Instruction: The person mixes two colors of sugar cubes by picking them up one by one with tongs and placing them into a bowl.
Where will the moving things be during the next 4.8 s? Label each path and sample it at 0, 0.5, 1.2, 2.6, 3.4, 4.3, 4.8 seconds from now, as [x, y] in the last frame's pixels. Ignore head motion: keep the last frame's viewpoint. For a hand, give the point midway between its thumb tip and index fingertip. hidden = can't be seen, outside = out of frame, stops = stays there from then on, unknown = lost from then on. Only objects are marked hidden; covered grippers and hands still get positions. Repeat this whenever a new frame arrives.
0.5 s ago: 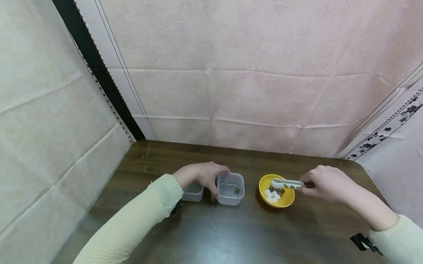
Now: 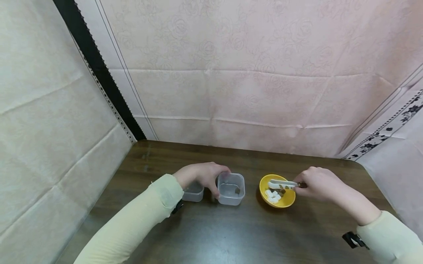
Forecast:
white patterned tongs: [288, 184] [288, 183] [276, 178] [243, 181] [237, 185] stops
right hand: [295, 190] [294, 190] [288, 185] [253, 183] [241, 180] [236, 181] [240, 182]

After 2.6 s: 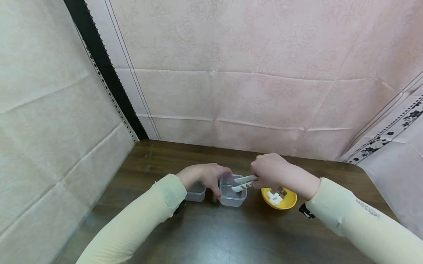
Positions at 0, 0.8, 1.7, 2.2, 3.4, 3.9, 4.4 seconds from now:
white patterned tongs: [246, 182] [240, 185] [237, 188] [238, 185] [260, 179] [272, 179] [287, 179]
right hand: [256, 184] [244, 180] [239, 182] [243, 182] [272, 183] [284, 183] [302, 182]

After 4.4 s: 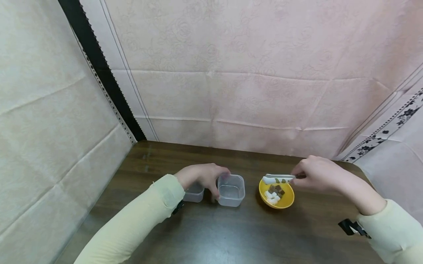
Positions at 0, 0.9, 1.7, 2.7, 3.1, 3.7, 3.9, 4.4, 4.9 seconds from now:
white patterned tongs: [284, 178] [285, 183] [287, 183] [297, 181] [303, 181] [312, 187] [314, 189] [315, 194] [311, 198]
left hand: [224, 187] [224, 187] [224, 187] [224, 186] [225, 184] [218, 177] [212, 173] [190, 165] [170, 171]
right hand: [298, 181] [292, 190] [293, 190] [301, 190] [306, 189] [316, 195] [317, 198] [319, 205] [315, 210]

